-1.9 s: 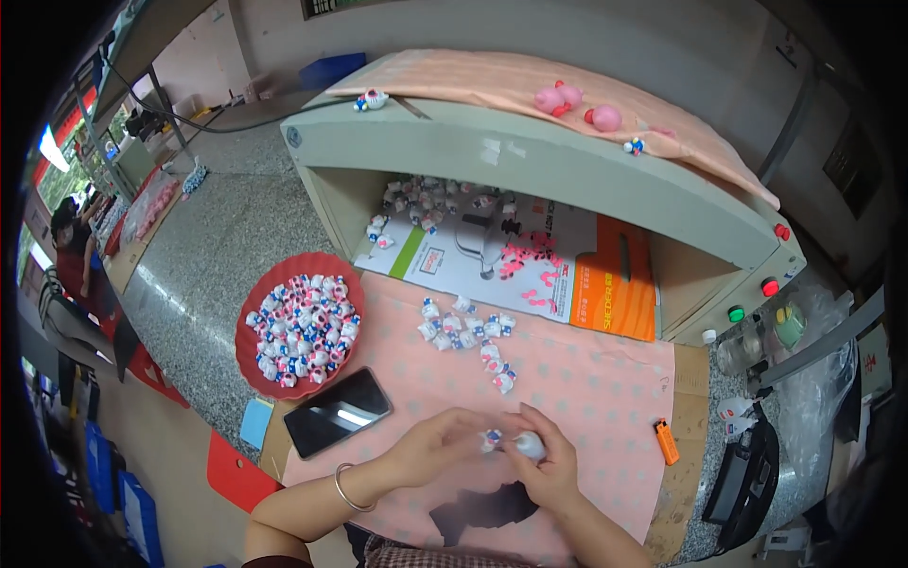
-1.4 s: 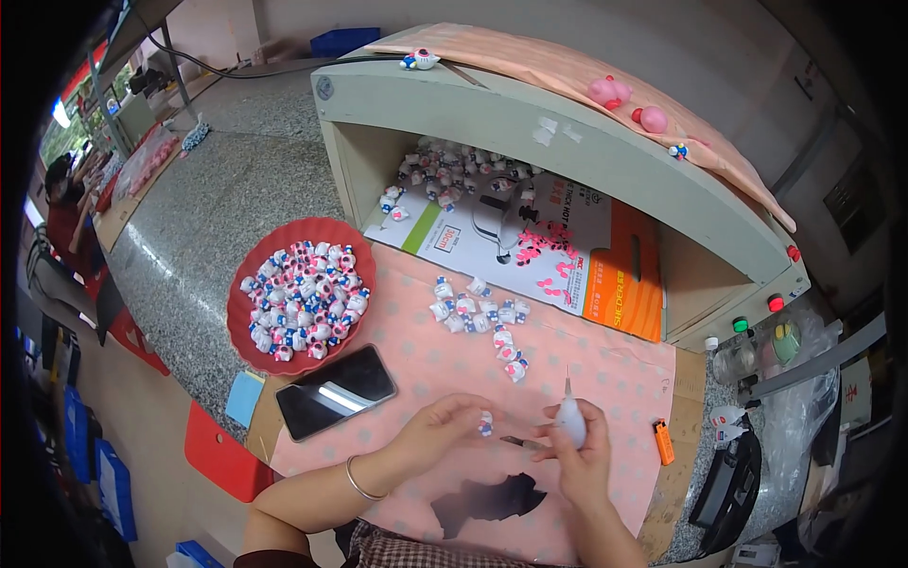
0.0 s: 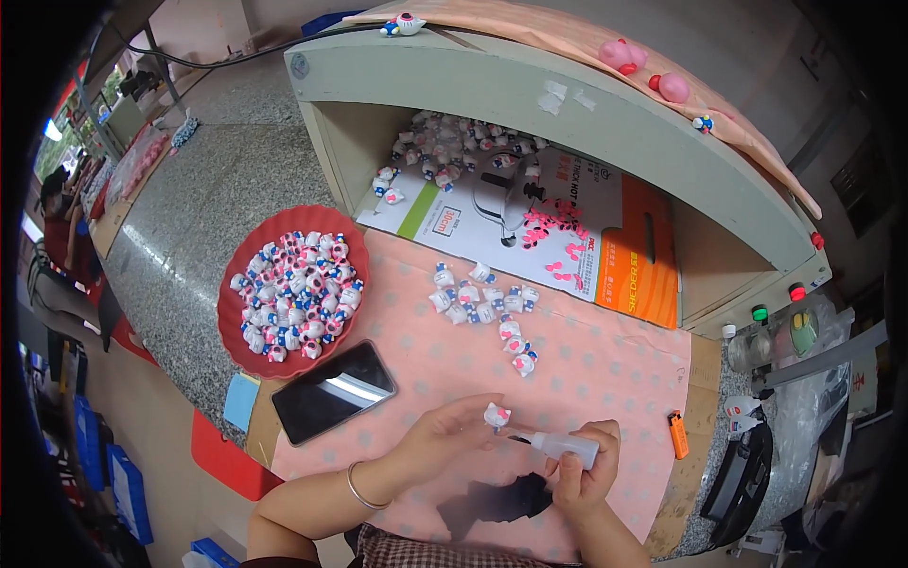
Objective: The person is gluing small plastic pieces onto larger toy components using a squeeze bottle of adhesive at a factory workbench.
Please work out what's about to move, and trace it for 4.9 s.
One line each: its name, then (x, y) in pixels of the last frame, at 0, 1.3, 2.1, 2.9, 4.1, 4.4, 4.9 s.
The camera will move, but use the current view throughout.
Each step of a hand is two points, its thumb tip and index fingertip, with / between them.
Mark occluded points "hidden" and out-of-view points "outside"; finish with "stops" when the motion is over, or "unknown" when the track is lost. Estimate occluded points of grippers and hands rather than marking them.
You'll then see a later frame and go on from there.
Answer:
translucent glue squeeze bottle: (566, 449) (569, 456) (550, 462) (569, 459) (550, 446) (594, 468) (556, 456)
small white cat figurine: (497, 416) (495, 420) (483, 436) (485, 429) (482, 452) (486, 452) (497, 436)
tiny pink plastic piece: hidden hidden hidden hidden (501, 446) (541, 456) (505, 444)
left hand: (488, 432)/(501, 398) (486, 439)/(497, 407) (480, 455)/(489, 417) (480, 453)/(490, 413) (471, 473)/(489, 436) (477, 475)/(490, 440) (486, 457)/(497, 421)
right hand: (566, 453)/(577, 438) (564, 461)/(577, 448) (551, 467)/(561, 453) (571, 463)/(580, 449) (511, 442)/(519, 427) (544, 462)/(547, 448) (513, 450)/(522, 446)

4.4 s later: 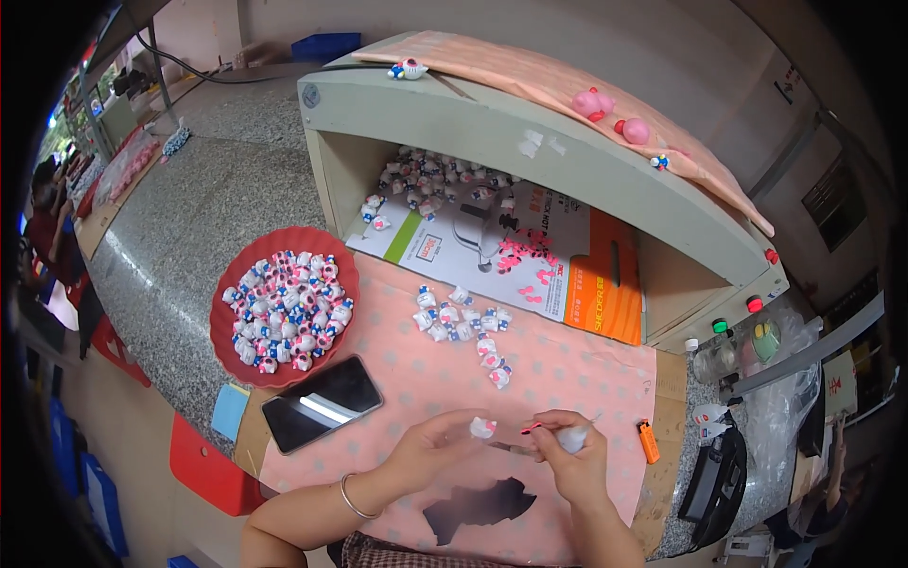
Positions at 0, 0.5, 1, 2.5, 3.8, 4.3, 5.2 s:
translucent glue squeeze bottle: (573, 437) (540, 431) (529, 434) (591, 427) (581, 441) (565, 434) (559, 437)
small white cat figurine: (499, 376) (499, 376) (499, 376) (499, 376) (483, 421) stops
tiny pink plastic piece: (528, 429) (497, 423) (495, 421) hidden hidden hidden hidden
left hand: (476, 447)/(485, 418) (481, 435)/(489, 403) (479, 430)/(490, 408) (511, 409)/(513, 379) (496, 439)/(503, 409) (488, 423)/(496, 395) unknown
right hand: (531, 434)/(533, 422) (504, 427)/(511, 424) (497, 431)/(504, 422) (579, 438)/(584, 406) (582, 451)/(587, 438) (565, 436)/(572, 426) (556, 441)/(566, 428)

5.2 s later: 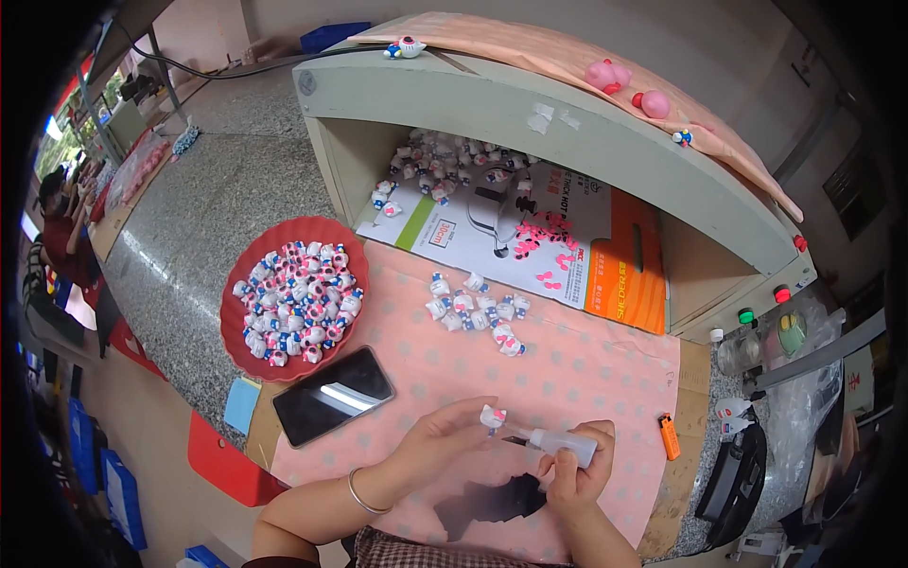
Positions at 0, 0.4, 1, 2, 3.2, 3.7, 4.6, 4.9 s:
translucent glue squeeze bottle: (565, 446) (561, 447) (555, 451) (540, 446) (558, 332) (586, 543) (559, 490) (566, 481)
small white cat figurine: (487, 412) (483, 412) (477, 417) (461, 412) (456, 502) (504, 525) (519, 483) (527, 473)
tiny pink plastic piece: hidden hidden hidden hidden hidden (526, 535) (525, 481) (531, 472)
right hand: (560, 451)/(574, 436) (556, 452)/(571, 440) (555, 454)/(565, 443) (538, 450)/(549, 438) (548, 344)/(564, 331) (543, 547)/(546, 538) (523, 493)/(530, 475) (530, 485)/(536, 468)

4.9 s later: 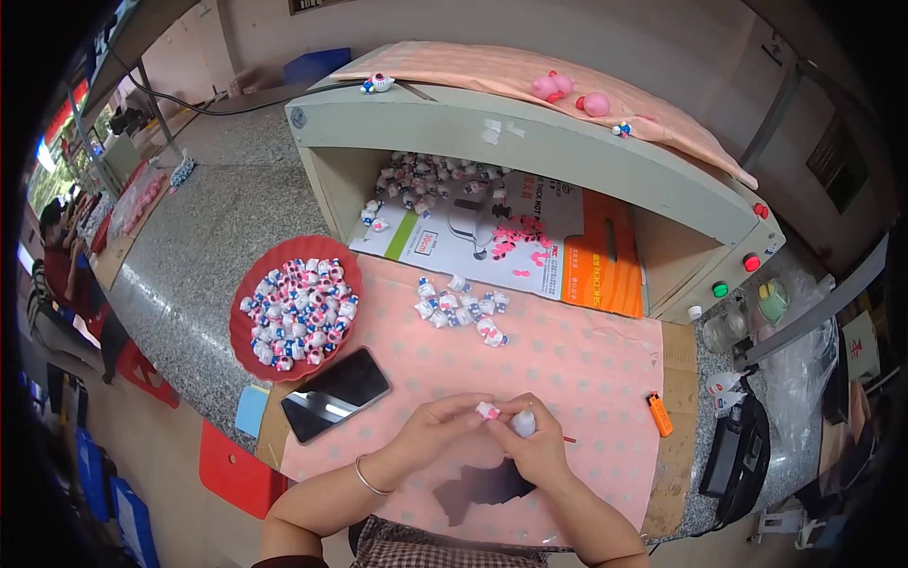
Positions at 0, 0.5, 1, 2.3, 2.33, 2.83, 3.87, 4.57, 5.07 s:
translucent glue squeeze bottle: (524, 423) (487, 439) (501, 416) (450, 523) (448, 526) (466, 395) (505, 390) stops
small white cat figurine: (487, 410) (439, 416) hidden hidden hidden hidden hidden hidden hidden
small white cat figurine: (424, 308) (424, 308) hidden (471, 431) (476, 429) (461, 393) (475, 400) stops
tiny pink plastic piece: (492, 415) (447, 420) hidden hidden hidden hidden hidden hidden hidden
left hand: (475, 421)/(488, 402) (423, 426)/(436, 406) (357, 335)/(360, 309) (333, 493)/(361, 467) (340, 494)/(368, 464) (404, 391)/(416, 371) (444, 378)/(455, 357) (443, 377)/(454, 357) (438, 377)/(448, 356)
right hand: (492, 425)/(497, 412) (456, 442)/(467, 425) (484, 424)/(496, 395) (441, 554)/(458, 529) (439, 545)/(458, 523) (465, 400)/(476, 385) (502, 391)/(512, 383) stops

